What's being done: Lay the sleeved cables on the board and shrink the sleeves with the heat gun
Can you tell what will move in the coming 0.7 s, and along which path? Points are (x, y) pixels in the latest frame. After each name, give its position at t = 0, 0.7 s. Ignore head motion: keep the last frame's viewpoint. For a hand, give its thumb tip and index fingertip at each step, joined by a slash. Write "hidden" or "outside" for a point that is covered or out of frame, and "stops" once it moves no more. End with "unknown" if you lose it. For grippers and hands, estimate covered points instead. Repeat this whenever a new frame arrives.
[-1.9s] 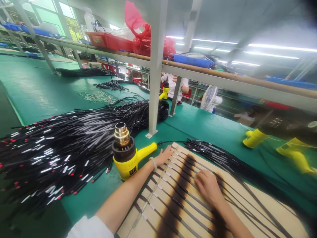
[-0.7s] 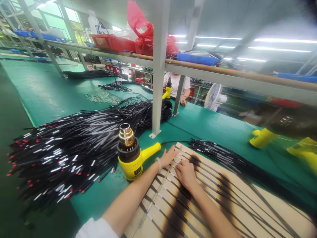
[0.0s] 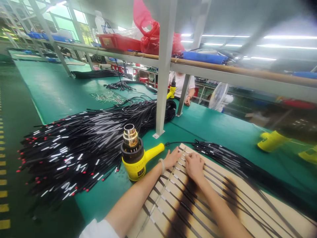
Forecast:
right hand: (188, 160)/(185, 159) (195, 157)/(193, 152)

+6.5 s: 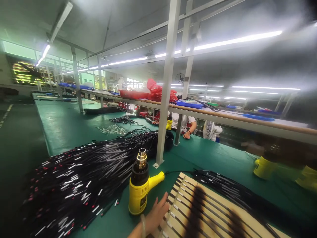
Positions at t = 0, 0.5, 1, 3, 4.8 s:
left hand: (170, 203)/(173, 201) (172, 204)/(174, 196) (165, 216)/(165, 204) (167, 225)/(168, 206) outside/(160, 213)

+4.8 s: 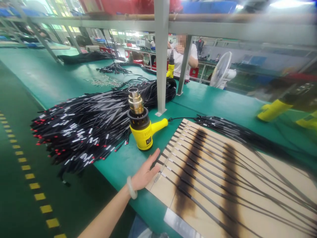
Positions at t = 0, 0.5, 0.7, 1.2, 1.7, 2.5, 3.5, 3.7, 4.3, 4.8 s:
left hand: (160, 165)/(160, 149) (174, 141)/(170, 132) (178, 134)/(173, 128) (178, 132)/(175, 128) (178, 132)/(176, 128) (177, 133)/(176, 128) (163, 164)/(164, 149) stops

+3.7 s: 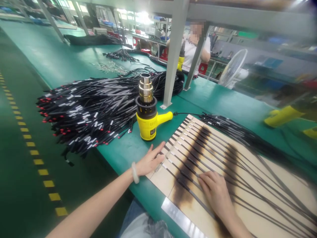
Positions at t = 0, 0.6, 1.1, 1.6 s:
right hand: (200, 179)/(198, 178) (194, 183)/(192, 182) (200, 170)/(199, 168) (204, 173)/(204, 168)

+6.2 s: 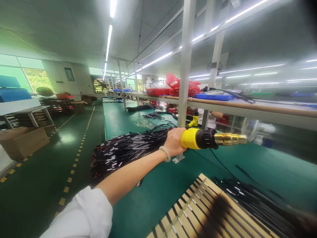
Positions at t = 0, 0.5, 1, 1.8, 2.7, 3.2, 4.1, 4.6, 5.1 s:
yellow heat gun: (197, 138) (199, 140) (197, 136) (199, 132) (203, 146) (200, 147) (234, 153) (272, 163) (270, 167)
left hand: (189, 144)/(188, 132) (191, 146)/(191, 134) (191, 141)/(191, 130) (194, 138)/(195, 125) (191, 140)/(199, 132) (191, 139)/(197, 134) (200, 148)/(209, 137) (195, 173)/(194, 168) (197, 177)/(199, 172)

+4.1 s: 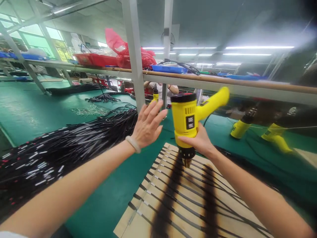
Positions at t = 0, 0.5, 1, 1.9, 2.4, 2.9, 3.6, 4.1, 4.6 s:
yellow heat gun: (186, 122) (207, 124) (205, 127) (205, 121) (204, 121) (202, 121) (198, 121) stops
left hand: (160, 126)/(166, 114) (159, 150)/(158, 146) (161, 152)/(162, 148) (164, 152)/(164, 145) stops
right hand: (178, 139)/(183, 125) (192, 135)/(202, 129) (193, 134)/(203, 128) (192, 134)/(204, 127) (191, 134)/(203, 125) (189, 135)/(200, 125) (186, 135)/(197, 125) (185, 135)/(195, 125) (184, 134)/(194, 125)

